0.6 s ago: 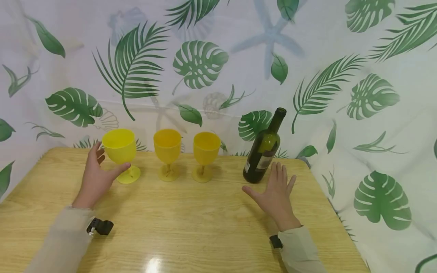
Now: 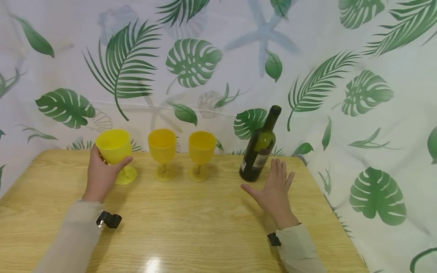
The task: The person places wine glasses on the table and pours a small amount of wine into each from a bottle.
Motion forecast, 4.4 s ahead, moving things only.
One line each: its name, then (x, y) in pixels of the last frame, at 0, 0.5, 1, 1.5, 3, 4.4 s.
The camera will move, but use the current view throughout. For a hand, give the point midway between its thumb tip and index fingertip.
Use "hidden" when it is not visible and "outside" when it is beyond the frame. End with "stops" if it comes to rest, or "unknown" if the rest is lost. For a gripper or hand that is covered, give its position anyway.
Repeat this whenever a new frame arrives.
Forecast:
bright yellow plastic goblet: (117, 152) (119, 158) (123, 165) (127, 168) (152, 178) (183, 189)
left hand: (133, 146) (136, 154) (141, 160) (145, 162) (169, 174) (196, 185)

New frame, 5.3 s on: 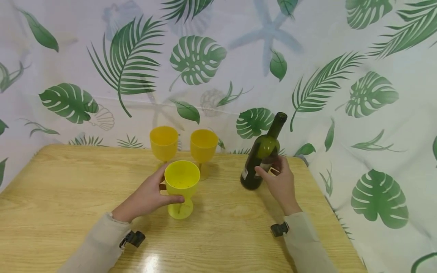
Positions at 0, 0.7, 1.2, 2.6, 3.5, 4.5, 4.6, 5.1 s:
dark green wine bottle: (262, 156) (261, 173) (260, 182) (256, 188) (254, 179) (255, 168) stops
right hand: (266, 159) (265, 176) (264, 182) (257, 179) (252, 173) (253, 167) (253, 166) (250, 167)

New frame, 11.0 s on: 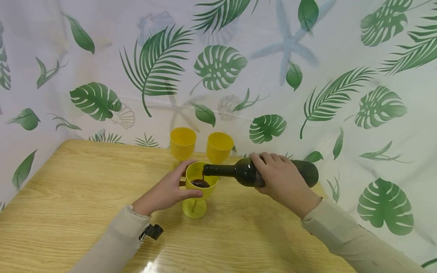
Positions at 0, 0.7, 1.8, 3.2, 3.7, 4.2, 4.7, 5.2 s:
dark green wine bottle: (263, 172) (262, 173) (264, 173) (248, 181) (241, 179) (263, 173) (273, 174) (275, 175)
right hand: (257, 170) (256, 170) (258, 172) (246, 179) (242, 176) (261, 166) (271, 166) (274, 167)

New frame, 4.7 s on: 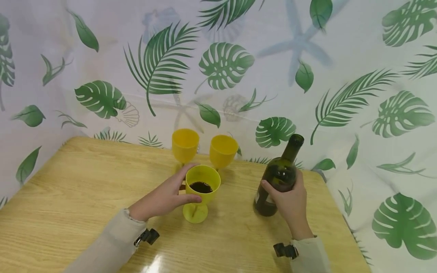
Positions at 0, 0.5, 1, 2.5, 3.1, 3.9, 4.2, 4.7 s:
bright yellow plastic goblet: (201, 191) (201, 190) (200, 187) (198, 187) (171, 178) (144, 147) (143, 144) (143, 142)
left hand: (211, 178) (211, 177) (210, 175) (210, 174) (185, 166) (157, 137) (155, 134) (180, 149)
right hand: (276, 170) (278, 171) (282, 170) (290, 169) stops

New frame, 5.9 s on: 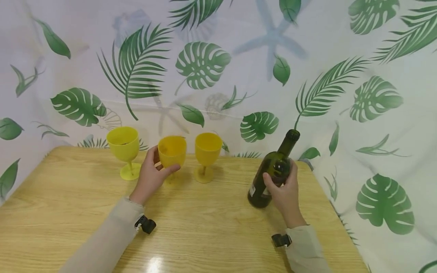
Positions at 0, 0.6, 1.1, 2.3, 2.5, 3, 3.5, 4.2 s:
orange-yellow plastic goblet: (172, 158) (190, 180) (191, 188) stops
dark green wine bottle: (272, 173) (271, 173) (270, 174) (250, 184) (247, 184) (247, 188) (244, 187) (246, 178)
left hand: (183, 153) (199, 172) (201, 176) (203, 175) stops
right hand: (276, 162) (276, 163) (274, 164) (255, 173) (252, 175) (250, 177) (244, 176) (246, 176)

